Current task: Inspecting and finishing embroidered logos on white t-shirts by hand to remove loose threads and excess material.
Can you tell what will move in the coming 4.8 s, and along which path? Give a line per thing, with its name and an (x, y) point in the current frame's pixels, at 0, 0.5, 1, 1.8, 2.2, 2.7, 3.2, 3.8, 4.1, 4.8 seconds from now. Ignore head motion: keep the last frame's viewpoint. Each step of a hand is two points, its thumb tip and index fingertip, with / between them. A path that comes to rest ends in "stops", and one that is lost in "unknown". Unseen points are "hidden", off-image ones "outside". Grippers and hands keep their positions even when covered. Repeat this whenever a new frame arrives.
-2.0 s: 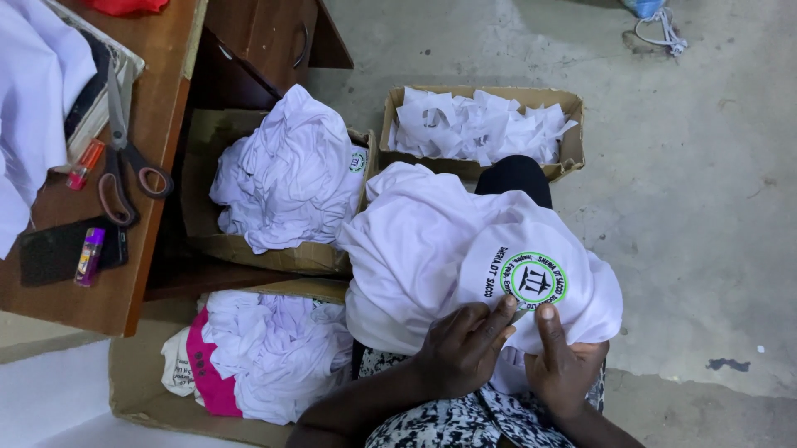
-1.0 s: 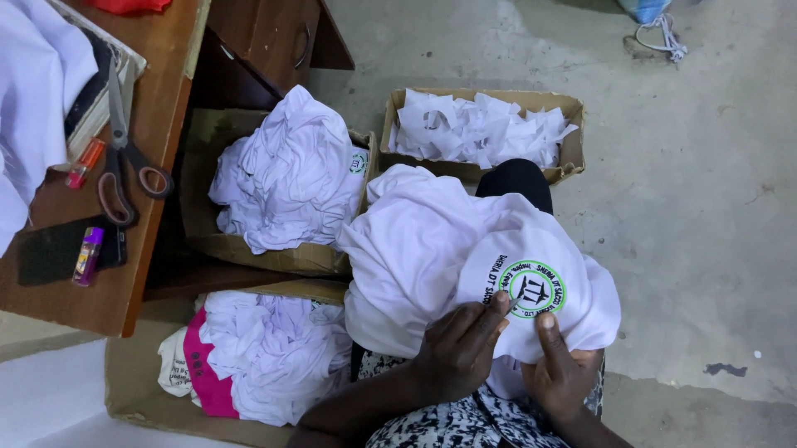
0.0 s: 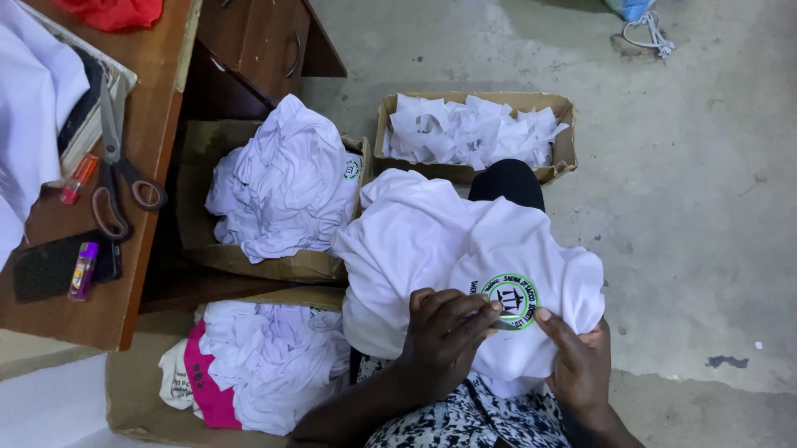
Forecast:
right hand: (537, 310)/(534, 283) (536, 310)/(541, 274) (527, 322)/(529, 297) (530, 316)/(533, 281) (531, 318)/(534, 285) (536, 324)/(548, 293) (538, 330)/(547, 303) (536, 333)/(541, 310) (537, 328)/(554, 297) (539, 321)/(561, 281)

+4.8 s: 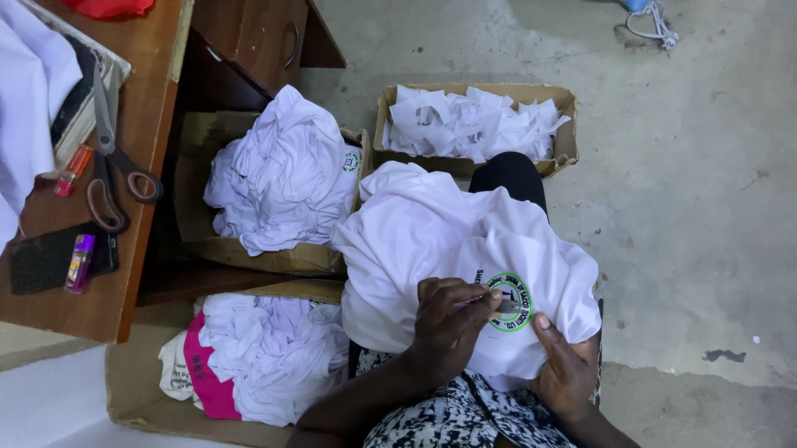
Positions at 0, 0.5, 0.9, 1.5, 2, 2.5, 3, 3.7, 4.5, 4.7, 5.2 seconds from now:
small metal thread snips: (503, 307) (504, 309) (519, 328) (503, 316) stops
left hand: (498, 306)/(496, 294) (500, 307)/(496, 297) (492, 321)/(512, 319) (494, 319)/(495, 300) (496, 319)/(496, 300) (498, 321)/(499, 303) (499, 322)/(499, 303) (498, 314)/(500, 303) (500, 312)/(501, 305) (502, 314)/(500, 305) (504, 318)/(500, 307)
right hand: (540, 316)/(562, 276) (539, 322)/(565, 282) (573, 305)/(526, 274) (530, 338)/(536, 309) (525, 333)/(536, 307) (546, 306)/(542, 263) (538, 303)/(547, 261) (528, 324)/(538, 295) (533, 326)/(537, 296) (534, 320)/(538, 290) (537, 330)/(540, 304)

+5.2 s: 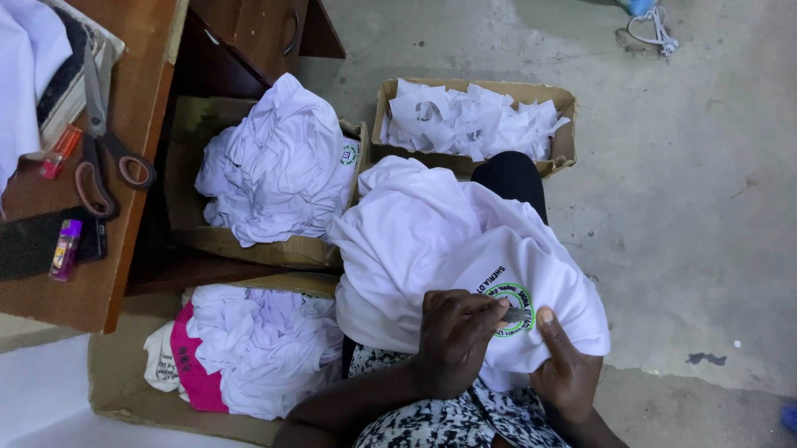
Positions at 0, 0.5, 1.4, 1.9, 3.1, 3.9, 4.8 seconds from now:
right hand: (537, 328)/(542, 303) (536, 333)/(550, 308) (523, 343)/(545, 314) (530, 343)/(545, 314) (524, 351)/(545, 306) (533, 345)/(544, 313) (522, 353)/(543, 315)

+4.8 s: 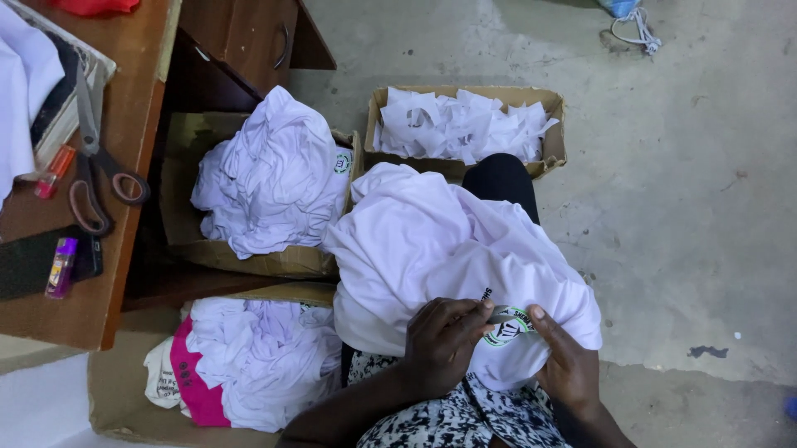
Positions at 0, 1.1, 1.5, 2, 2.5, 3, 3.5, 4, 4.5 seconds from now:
left hand: (492, 322)/(489, 304) (500, 333)/(494, 311) (496, 329)/(496, 310) (500, 328)/(491, 310) (497, 328)/(491, 310) (487, 307)/(484, 299) stops
right hand: (517, 352)/(535, 313) (511, 343)/(540, 310) (538, 313)/(534, 299) (543, 308)/(514, 288) (552, 309)/(527, 296) (555, 312)/(549, 299) (557, 308)/(545, 290) (555, 307)/(545, 285) (553, 302)/(533, 275)

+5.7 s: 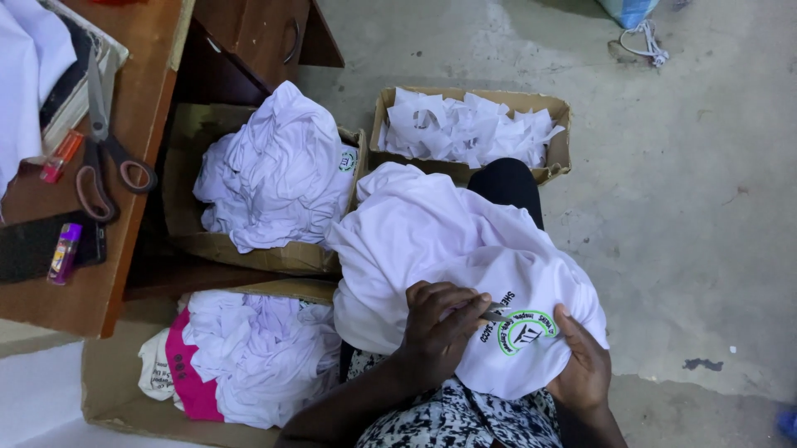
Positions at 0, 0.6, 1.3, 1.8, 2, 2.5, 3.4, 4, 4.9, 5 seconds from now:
left hand: (485, 313)/(486, 298) (482, 325)/(487, 310) (488, 329)/(490, 311) (491, 320)/(492, 312) (493, 321)/(493, 313) (486, 314)/(482, 304) (493, 318)/(490, 299) (496, 320)/(491, 301) (490, 311)/(491, 302) (490, 308)/(491, 302)
right hand: (556, 313)/(542, 292) (572, 302)/(552, 279) (563, 299)/(529, 270) (566, 303)/(540, 275) (564, 315)/(556, 289) (572, 378)/(557, 329) (540, 325)/(541, 299) (523, 353)/(552, 330) (525, 356)/(549, 330) (530, 349)/(547, 330)

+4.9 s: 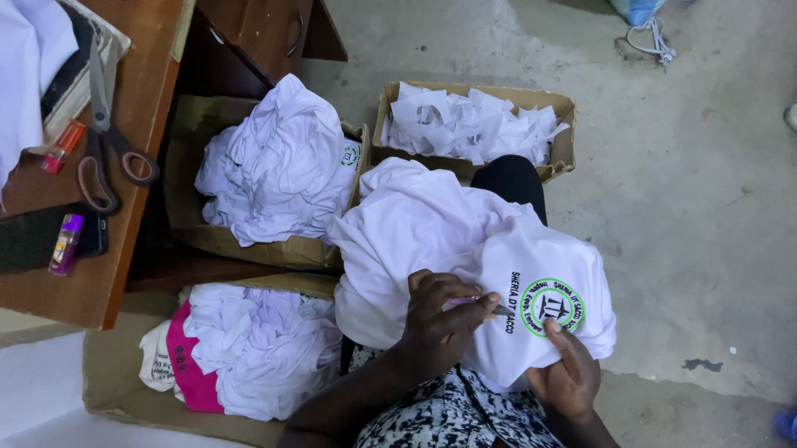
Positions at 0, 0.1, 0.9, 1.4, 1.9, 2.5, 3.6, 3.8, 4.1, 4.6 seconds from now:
small metal thread snips: (497, 309) (496, 306) (498, 314) (493, 311) (492, 315) (492, 308) (492, 316) (496, 318) (494, 317) (490, 367)
left hand: (493, 307)/(494, 299) (493, 305)/(494, 298) (498, 312)/(495, 305) (490, 316)/(487, 299) (491, 319)/(487, 300) (490, 307)/(488, 299) (493, 318)/(487, 301) (497, 319)/(491, 305) (493, 317)/(488, 302) (503, 378)/(525, 377)
right hand: (526, 354)/(551, 329) (531, 347)/(549, 328) (550, 327)/(552, 288) (551, 337)/(534, 282) (552, 337)/(539, 277) (546, 335)/(535, 282) (544, 338)/(545, 301) (552, 332)/(549, 285) (548, 331)/(549, 284) (515, 336)/(514, 349)

